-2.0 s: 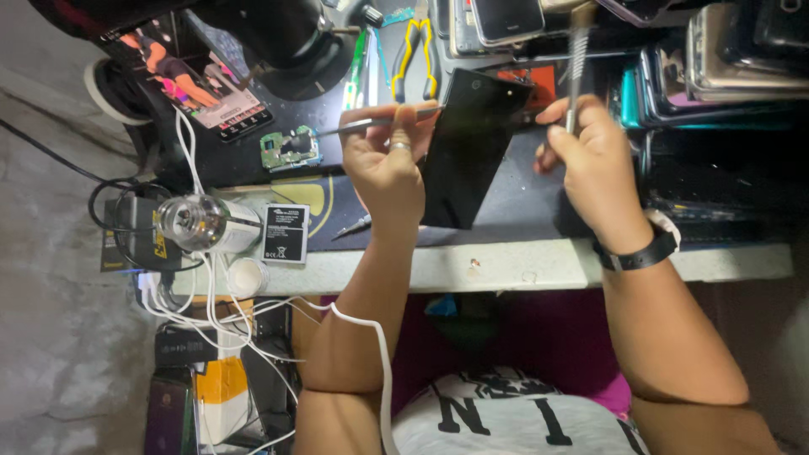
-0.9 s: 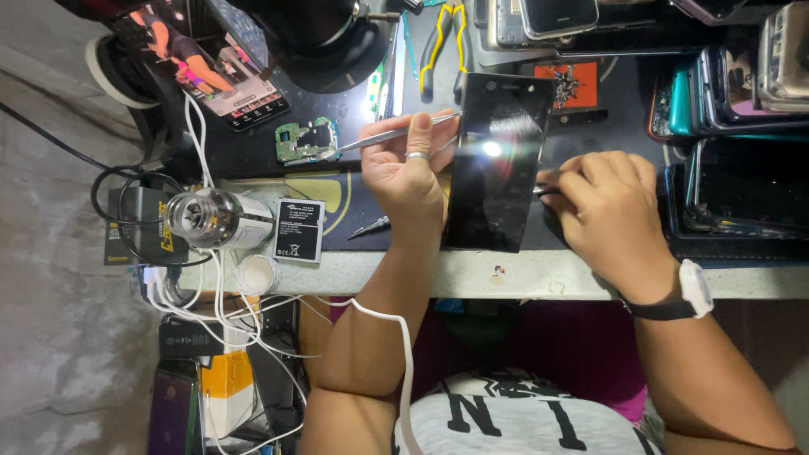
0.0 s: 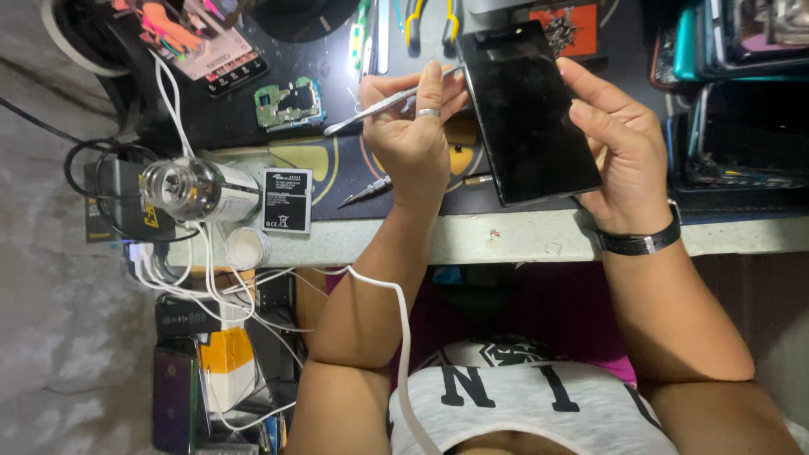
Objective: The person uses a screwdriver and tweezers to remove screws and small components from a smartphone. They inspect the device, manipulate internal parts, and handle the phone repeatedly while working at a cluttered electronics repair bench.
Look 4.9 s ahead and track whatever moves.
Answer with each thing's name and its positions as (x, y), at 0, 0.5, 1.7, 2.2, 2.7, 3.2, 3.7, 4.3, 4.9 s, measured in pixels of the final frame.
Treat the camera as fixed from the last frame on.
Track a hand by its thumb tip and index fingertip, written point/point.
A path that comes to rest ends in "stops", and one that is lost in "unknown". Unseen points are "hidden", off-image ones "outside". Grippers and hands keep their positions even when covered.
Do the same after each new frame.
black smartphone: (528, 114) (518, 112) (595, 135) (587, 147) (579, 173) (576, 150) (587, 140) (577, 137) (558, 145)
flat metal pry tool: (392, 101) (399, 110) (476, 231) (452, 232) (485, 215) (503, 182) (514, 150) (507, 127) (466, 161)
left hand: (434, 71)/(418, 79) (449, 82)/(430, 82) (533, 190)/(526, 188) (495, 202)/(490, 206) (502, 191)/(504, 182) (510, 167)/(512, 159) (527, 151)/(519, 141) (528, 136)/(516, 125) (502, 157)/(488, 146)
right hand: (577, 109)/(564, 66) (543, 131)/(557, 58) (620, 122)/(654, 93) (634, 128)/(655, 107) (620, 157)/(633, 151) (522, 202)/(529, 184) (522, 188)/(528, 174) (533, 160)/(542, 143) (531, 162)/(538, 155)

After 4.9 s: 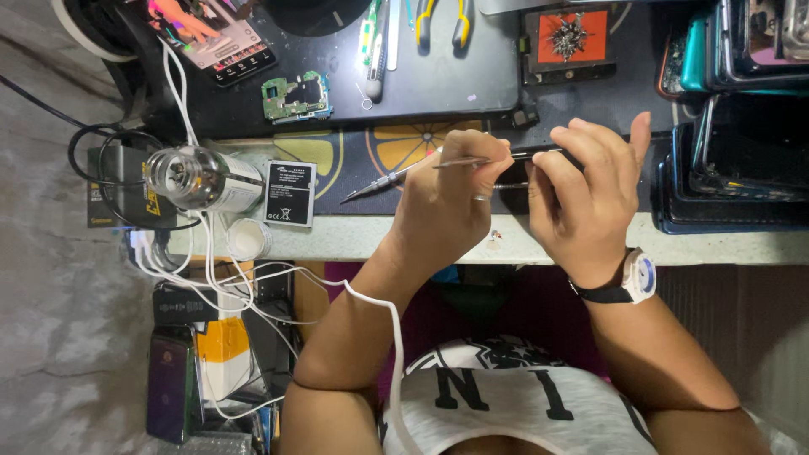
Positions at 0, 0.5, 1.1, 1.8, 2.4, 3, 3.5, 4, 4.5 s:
black smartphone: (562, 149) (563, 150) (566, 145) (565, 150) (566, 149) (572, 146) (576, 153) (579, 148) (581, 144)
flat metal pry tool: (470, 162) (465, 151) (446, 140) (456, 122) (457, 88) (457, 90) (469, 109) (469, 105) (467, 93)
silver precision craft knife: (518, 186) (518, 186) (518, 186) (518, 186) (518, 186) (518, 186) (518, 186) (675, 220) (601, 226)
left hand: (506, 159)/(493, 147) (495, 157)/(487, 144) (486, 140)/(468, 129) (490, 137)/(474, 117) (494, 127)/(478, 106) (495, 128)/(477, 107) (502, 141)/(484, 115) (502, 141)/(483, 113) (503, 128)/(485, 103)
right hand: (534, 165)/(542, 158) (518, 165)/(535, 158) (490, 168)/(516, 155) (496, 168)/(521, 153) (495, 169)/(512, 162) (510, 162)/(516, 154) (543, 198)/(532, 173) (634, 195)/(660, 189) (588, 208)/(597, 205)

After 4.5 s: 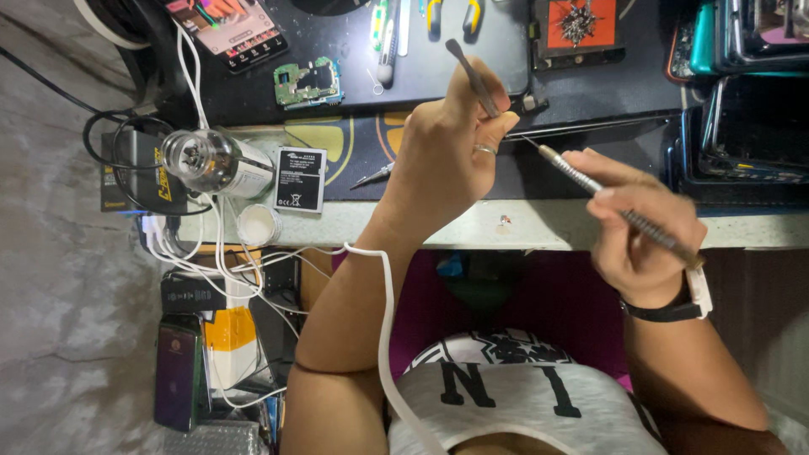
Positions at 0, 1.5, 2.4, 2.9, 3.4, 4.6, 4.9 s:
flat metal pry tool: (475, 81) (474, 80) (446, 140) (455, 221) (470, 244) (458, 72) (457, 71)
silver precision craft knife: (613, 201) (585, 202) (651, 107) (641, 73) (629, 66) (638, 191) (580, 215)
left hand: (510, 116)/(494, 90) (512, 112)/(496, 89) (489, 146)/(473, 139) (494, 173)/(492, 173) (504, 176)/(498, 178) (504, 106)/(483, 87) (504, 101)/(482, 82)
right hand: (595, 195)/(604, 191) (563, 182)/(571, 179) (598, 111)/(633, 99) (601, 86)/(627, 72) (604, 70)/(623, 58) (607, 180)/(620, 180) (550, 200)/(571, 210)

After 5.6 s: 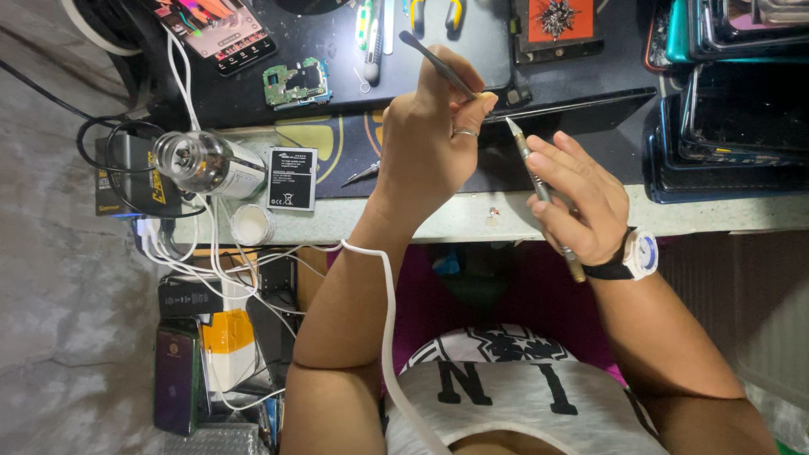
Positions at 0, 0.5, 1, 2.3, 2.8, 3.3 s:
flat metal pry tool: (442, 68) (445, 74) (448, 79) (443, 190) (458, 186) (448, 91)
silver precision craft knife: (546, 198) (516, 204) (549, 191) (586, 62) (572, 50) (586, 60)
left hand: (492, 92)/(468, 75) (490, 98)/(469, 81) (493, 99)/(470, 84) (482, 160)/(476, 155) (486, 161)/(489, 151) (492, 114)/(470, 95)
right hand: (529, 188)/(542, 197) (512, 188)/(505, 201) (524, 182)/(529, 177) (547, 87)/(571, 50) (552, 75)/(562, 50) (554, 93)/(572, 67)

